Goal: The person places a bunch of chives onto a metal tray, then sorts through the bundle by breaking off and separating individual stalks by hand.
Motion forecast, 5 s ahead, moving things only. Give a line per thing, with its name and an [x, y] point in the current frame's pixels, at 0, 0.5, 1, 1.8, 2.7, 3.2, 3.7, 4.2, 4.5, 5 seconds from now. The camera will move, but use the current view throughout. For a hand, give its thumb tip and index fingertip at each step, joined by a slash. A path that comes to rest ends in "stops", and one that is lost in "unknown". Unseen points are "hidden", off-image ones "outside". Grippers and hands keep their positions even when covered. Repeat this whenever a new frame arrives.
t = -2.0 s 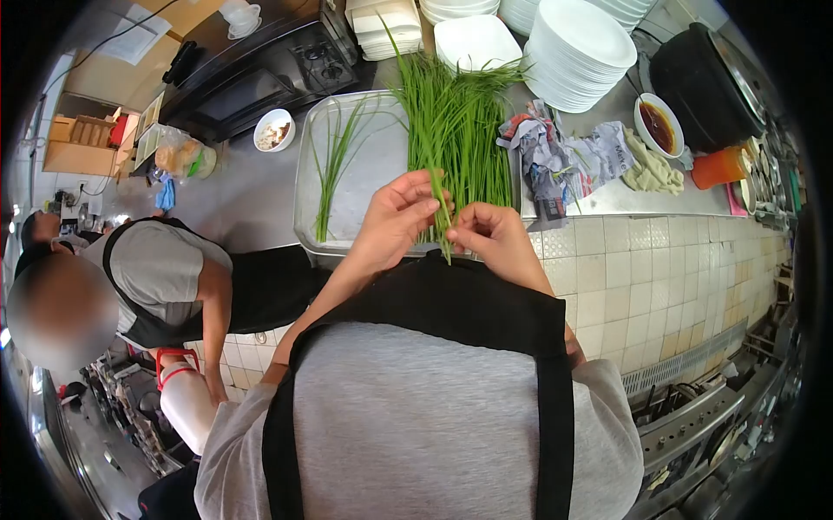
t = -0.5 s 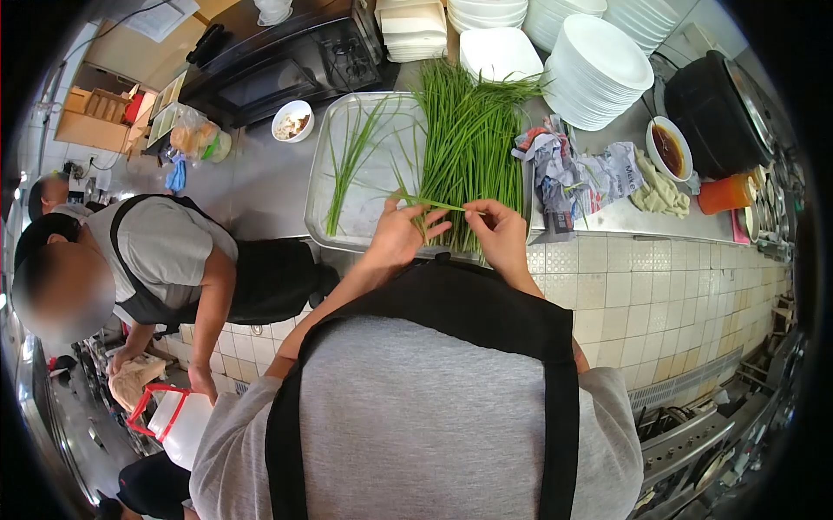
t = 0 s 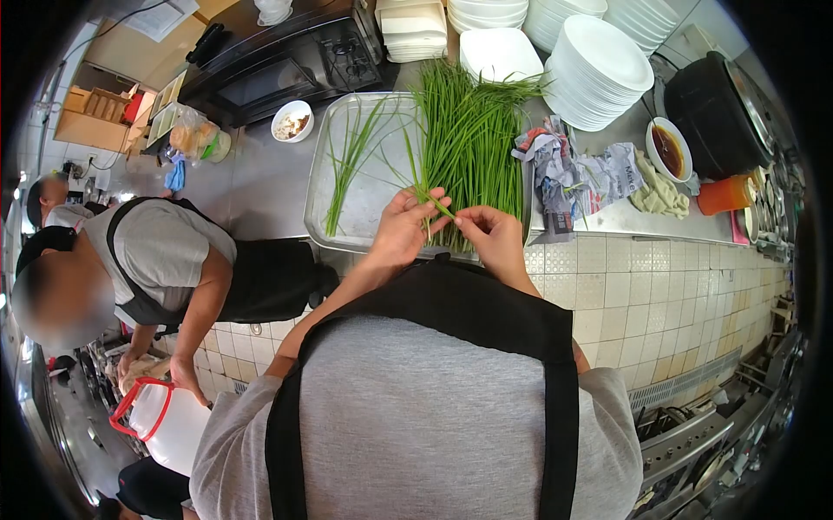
small bunch of chives: [422, 190] [421, 192] [405, 182] [416, 183] [422, 174] [418, 164] [415, 168] [399, 162] [413, 169] [348, 153]
left hand: [430, 202]/[429, 189] [436, 193]/[430, 186] [419, 182]/[409, 175] [424, 179]/[434, 181] [430, 171]/[444, 178] [428, 167]/[447, 165] [431, 168]/[445, 174] [424, 166]/[439, 169] [439, 177]/[451, 179] [337, 208]/[328, 201]
right hand: [461, 220]/[463, 216] [493, 192]/[489, 197] [592, 163]/[597, 156] [469, 184]/[468, 181] [472, 179]/[469, 179] [444, 195]/[441, 201] [478, 180]/[472, 184] [447, 198]/[444, 201] [473, 183]/[465, 184] [572, 163]/[583, 150]

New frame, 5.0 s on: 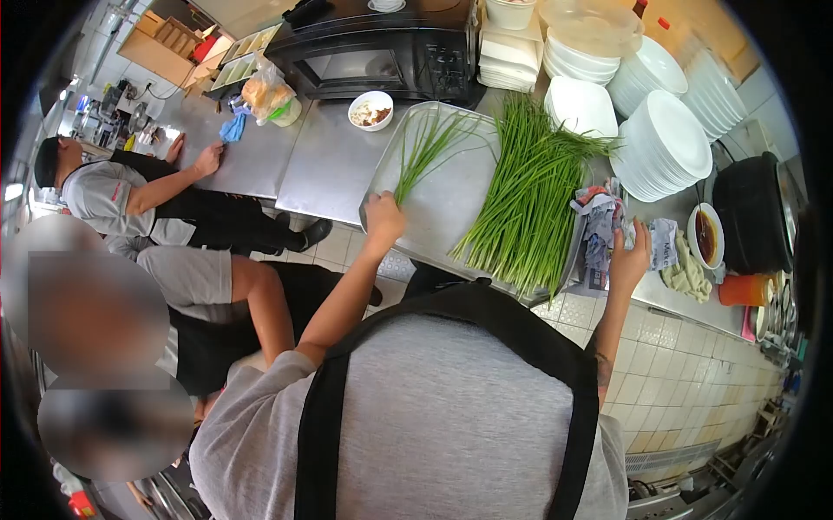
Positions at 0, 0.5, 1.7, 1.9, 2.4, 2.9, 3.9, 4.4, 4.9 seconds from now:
small bunch of chives: hidden hidden [546, 270] [551, 258] [549, 233] [553, 195] [555, 197] [589, 198] [561, 221]
left hand: [396, 207]/[389, 198] [392, 197]/[393, 178] [540, 288]/[547, 282] [554, 284]/[563, 260] [571, 262]/[576, 240] [578, 223]/[588, 216] [574, 211]/[581, 212] [598, 223]/[605, 216] [557, 252]/[558, 218]
right hand: [624, 229]/[637, 220] [535, 266]/[544, 268] [552, 294]/[549, 286] [559, 306]/[558, 293] [579, 279]/[574, 278] [585, 248]/[580, 252] [584, 254]/[577, 257] [634, 232]/[627, 233] [584, 249]/[583, 243]

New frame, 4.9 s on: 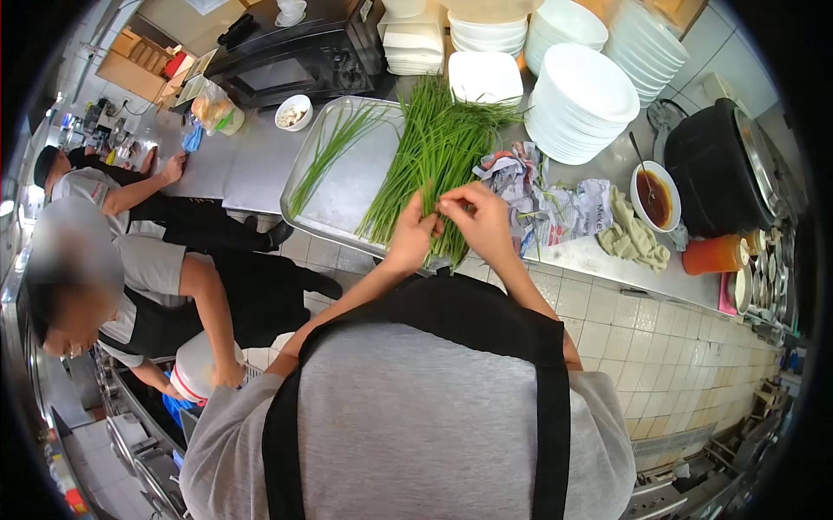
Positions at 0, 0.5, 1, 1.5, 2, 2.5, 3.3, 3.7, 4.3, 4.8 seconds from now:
small bunch of chives: [428, 182] [429, 177] [418, 181] [417, 180] [411, 182] [404, 179] [419, 185] [404, 183] [441, 200] [348, 171]
left hand: [436, 215]/[434, 181] [428, 224]/[426, 187] [426, 209]/[426, 195] [425, 213]/[423, 198] [423, 211]/[419, 197] [419, 206]/[415, 193] [427, 209]/[429, 206] [413, 202]/[416, 205] [438, 239]/[445, 240] [359, 183]/[365, 182]
right hand: [448, 205]/[450, 200] [434, 197]/[436, 196] [440, 195]/[434, 196] [439, 196]/[434, 197] [436, 199]/[431, 200] [503, 174]/[502, 172] [448, 196]/[442, 200] [515, 175]/[510, 177] [492, 169]/[479, 167] [514, 172]/[514, 171]

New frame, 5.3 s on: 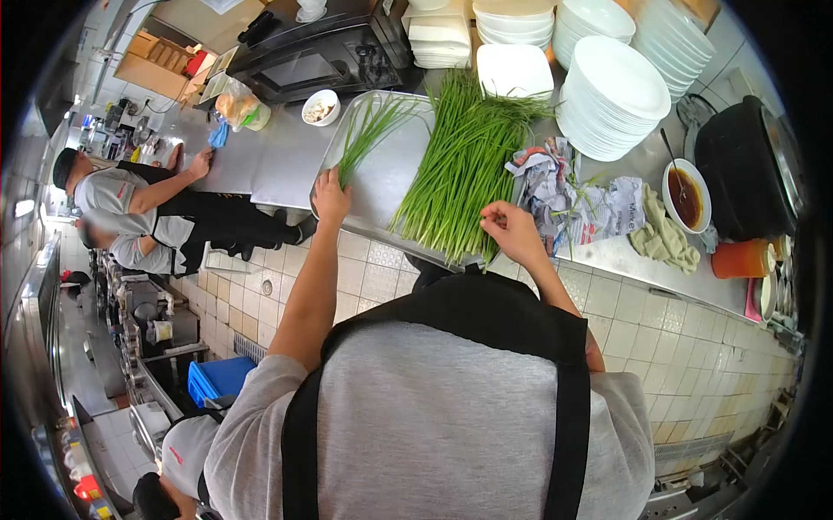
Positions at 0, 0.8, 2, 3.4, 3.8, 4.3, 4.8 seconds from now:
small bunch of chives: hidden hidden [429, 188] [454, 187] [421, 178] [395, 177] [405, 158]
thin chive leaf: hidden hidden hidden hidden [490, 193] [609, 142] [583, 189]
left hand: [346, 189]/[336, 167] [408, 198]/[413, 196] [444, 212]/[445, 199] [465, 221]/[474, 204] [436, 187]/[452, 193] [407, 174]/[422, 178] [439, 179]/[452, 178]
right hand: [484, 223]/[489, 216] [473, 224]/[474, 220] [462, 240]/[463, 239] [476, 206]/[464, 215] [500, 184]/[492, 188] [601, 168]/[595, 169] [472, 215]/[471, 209]

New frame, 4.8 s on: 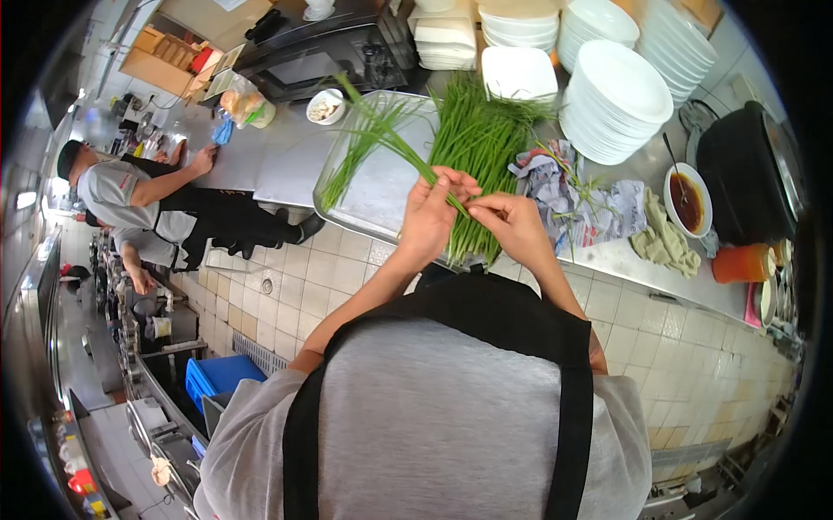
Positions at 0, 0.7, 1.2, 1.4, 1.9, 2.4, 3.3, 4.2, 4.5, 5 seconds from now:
small bunch of chives: [410, 156] [428, 150] [437, 159] [451, 163] [366, 138] hidden hidden hidden hidden hidden
small bunch of chives: hidden hidden hidden hidden hidden hidden [459, 180] [444, 176] [406, 172] [450, 189]
left hand: [444, 177]/[457, 176] [462, 193]/[475, 193] [477, 204]/[487, 211] [464, 206]/[474, 213] [342, 178]/[339, 162] [420, 205]/[415, 201] [448, 187]/[455, 187] [462, 198]/[464, 189] [416, 177]/[400, 171] [458, 201]/[460, 191]
right hand: [476, 213]/[475, 208] [477, 221]/[471, 225] [505, 198]/[504, 203] [566, 178]/[568, 172] [526, 203]/[534, 187] [478, 230]/[481, 228] [469, 220]/[465, 219] [476, 217]/[477, 217] [487, 213]/[490, 215] [473, 234]/[479, 231]

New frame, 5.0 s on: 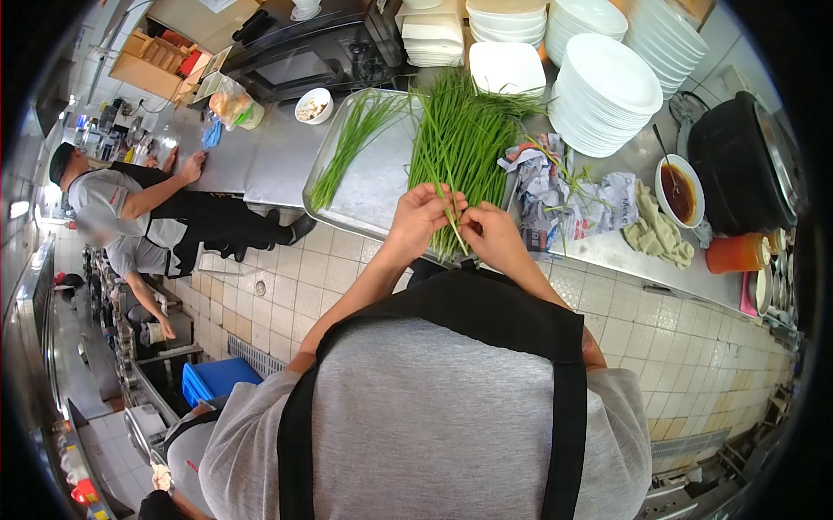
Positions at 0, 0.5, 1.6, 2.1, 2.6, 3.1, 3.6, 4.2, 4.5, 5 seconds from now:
small bunch of chives: [439, 185] [424, 174] [424, 196] [413, 167] [422, 184] [426, 165] [366, 132] hidden hidden hidden
left hand: [447, 197]/[449, 186] [437, 185]/[435, 173] [478, 194]/[480, 186] [448, 171]/[446, 162] [466, 184]/[466, 175] [456, 172]/[455, 163] [389, 152]/[390, 142] [429, 207]/[412, 213] [434, 213]/[428, 220] [441, 214]/[440, 215]
right hand: [463, 229]/[469, 226] [486, 203]/[480, 206] [499, 185]/[496, 185] [479, 188]/[476, 186] [489, 178]/[484, 175] [486, 193]/[485, 183] [566, 173]/[576, 164] [516, 186]/[521, 176] [454, 230]/[456, 227] [444, 226]/[449, 226]

